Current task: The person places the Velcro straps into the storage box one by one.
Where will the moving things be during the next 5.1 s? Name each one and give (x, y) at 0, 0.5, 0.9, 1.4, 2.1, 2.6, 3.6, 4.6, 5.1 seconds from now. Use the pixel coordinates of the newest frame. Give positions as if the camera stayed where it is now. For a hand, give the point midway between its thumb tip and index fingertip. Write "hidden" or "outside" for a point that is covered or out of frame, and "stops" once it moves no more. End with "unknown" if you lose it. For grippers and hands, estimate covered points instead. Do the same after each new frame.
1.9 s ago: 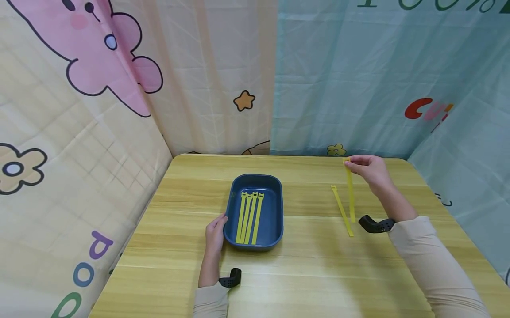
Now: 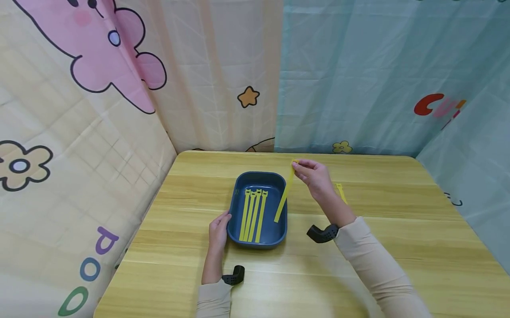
yellow Velcro strap: (285, 192) (275, 206) (272, 210) (269, 211) (266, 213) stops
right hand: (293, 163) (281, 177) (276, 183) (273, 185) (269, 187) (269, 187) (273, 184) (300, 183) (323, 181)

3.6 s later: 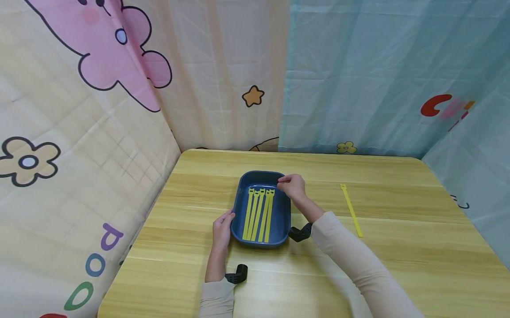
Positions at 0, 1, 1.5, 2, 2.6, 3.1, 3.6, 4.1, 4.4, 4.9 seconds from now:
yellow Velcro strap: (351, 209) (351, 209) (351, 209) (351, 209) (351, 209) (353, 207) (352, 208) (353, 205) (355, 203) (358, 197)
right hand: (277, 183) (304, 183) (327, 181) (344, 182) (345, 185) (345, 186) (345, 187) (348, 181) (352, 177) (356, 171)

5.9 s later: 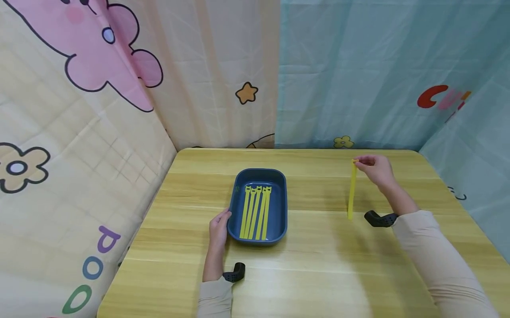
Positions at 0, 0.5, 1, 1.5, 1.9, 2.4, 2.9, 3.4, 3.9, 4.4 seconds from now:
yellow Velcro strap: (352, 188) (351, 184) (343, 182) (319, 180) (301, 184) (285, 201) (278, 211) (276, 211) stops
right hand: (355, 162) (354, 160) (348, 155) (332, 151) (315, 156) (295, 173) (284, 188) (281, 186) stops

